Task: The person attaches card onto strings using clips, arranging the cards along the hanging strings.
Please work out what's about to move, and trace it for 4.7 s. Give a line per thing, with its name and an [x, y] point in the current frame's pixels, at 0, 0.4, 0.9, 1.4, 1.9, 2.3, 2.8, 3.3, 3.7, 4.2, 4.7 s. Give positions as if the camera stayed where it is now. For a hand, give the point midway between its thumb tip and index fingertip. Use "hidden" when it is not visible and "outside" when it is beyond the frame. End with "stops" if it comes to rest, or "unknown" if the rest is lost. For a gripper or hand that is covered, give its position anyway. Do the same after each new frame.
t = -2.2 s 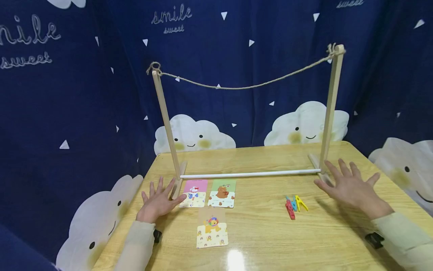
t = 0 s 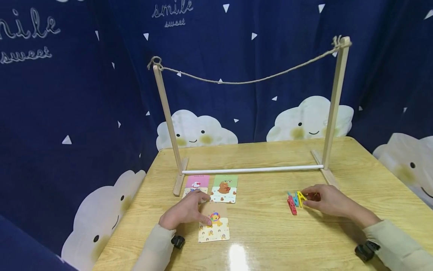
tan card with lion picture: [214, 222] [214, 222] [213, 225] [213, 225] [212, 223] [212, 223] [211, 217] [211, 215] [211, 214] [210, 210] [209, 195]
yellow clothespin: [301, 199] [301, 199] [301, 198] [303, 198] [304, 199] [305, 198] [305, 194] [308, 186] [308, 185] [307, 174] [307, 159]
left hand: [213, 210] [213, 211] [211, 215] [209, 212] [208, 209] [209, 208] [207, 200] [207, 198] [207, 198] [206, 194] [206, 180]
right hand: [303, 199] [303, 199] [303, 200] [308, 199] [310, 198] [310, 196] [310, 187] [312, 177] [312, 177] [314, 170] [316, 157]

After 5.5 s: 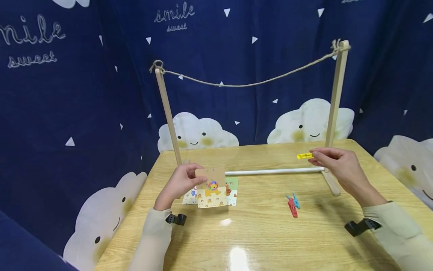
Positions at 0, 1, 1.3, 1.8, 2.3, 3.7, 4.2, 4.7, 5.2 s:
tan card with lion picture: [211, 188] [214, 178] [215, 174] [215, 164] [215, 156] [209, 126] [204, 120] [202, 118] [201, 114]
yellow clothespin: [305, 156] [301, 149] [299, 146] [296, 140] [290, 137] [278, 135] [273, 130] [268, 114] [256, 104]
left hand: [208, 176] [211, 167] [211, 163] [211, 156] [211, 149] [203, 118] [199, 112] [197, 110] [198, 105]
right hand: [313, 153] [305, 147] [304, 145] [301, 138] [295, 134] [283, 130] [279, 123] [274, 109] [261, 101]

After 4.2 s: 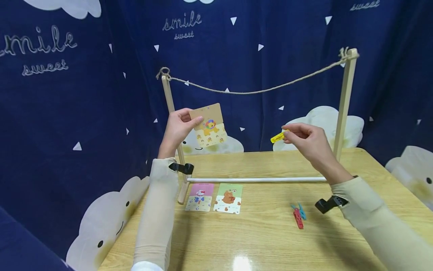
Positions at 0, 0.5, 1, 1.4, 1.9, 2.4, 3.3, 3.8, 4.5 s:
tan card with lion picture: [208, 126] [206, 124] [205, 120] [205, 119] [204, 118] stops
yellow clothespin: [278, 137] [273, 122] [261, 111] [254, 100] [244, 85] [232, 79] [219, 77] [218, 77] [211, 80]
left hand: [204, 117] [202, 115] [203, 111] [203, 108] [201, 107] [198, 107] stops
right hand: [285, 131] [280, 116] [267, 108] [260, 95] [250, 79] [237, 72] [223, 70] [223, 69] [216, 72]

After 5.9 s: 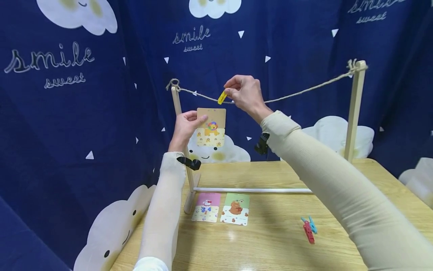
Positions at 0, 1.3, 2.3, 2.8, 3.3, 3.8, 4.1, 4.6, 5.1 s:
tan card with lion picture: [211, 128] [214, 128] [216, 125] [217, 125] [217, 126] [220, 128] stops
yellow clothespin: [223, 97] [219, 103] stops
left hand: [208, 116] [211, 115] [214, 113] [214, 113] [214, 114] [213, 115] [210, 113] [205, 112] [219, 127]
right hand: [228, 89] [223, 95] [222, 95] [222, 96] [222, 97] [224, 97] [226, 97] [241, 96] [255, 121]

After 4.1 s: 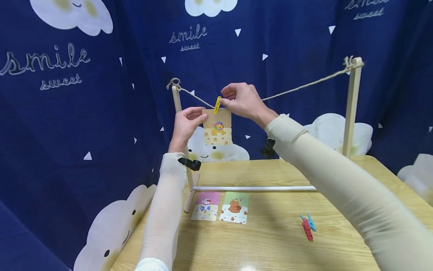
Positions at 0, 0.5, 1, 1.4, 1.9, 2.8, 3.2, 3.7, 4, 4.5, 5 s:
left hand: [208, 112] [202, 111] [217, 126] [232, 144] [237, 169] [237, 192] [237, 195] [237, 199] [237, 199] [236, 202] [236, 205]
right hand: [223, 96] [237, 95] [252, 120] [266, 145] [287, 173] [304, 204] [304, 213] [305, 220] [306, 222] [306, 224] [304, 226]

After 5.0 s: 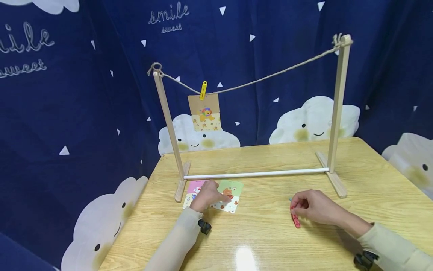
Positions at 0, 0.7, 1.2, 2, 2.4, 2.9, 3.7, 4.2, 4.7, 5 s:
green card with bear picture: [228, 196] [229, 195] [229, 195] [229, 195] [230, 195] [230, 193] [233, 186] [232, 177] [234, 166] [236, 160]
red clothespin: [295, 219] [295, 219] [294, 218] [292, 217] [293, 216] [290, 210] [291, 201] [291, 195] [295, 186] [292, 180]
left hand: [226, 193] [228, 196] [229, 193] [229, 196] [226, 189] [226, 186] [227, 181] [226, 174] [227, 165] [228, 158]
right hand: [293, 211] [293, 211] [293, 211] [292, 209] [292, 209] [292, 208] [290, 195] [291, 189] [296, 181] [294, 175]

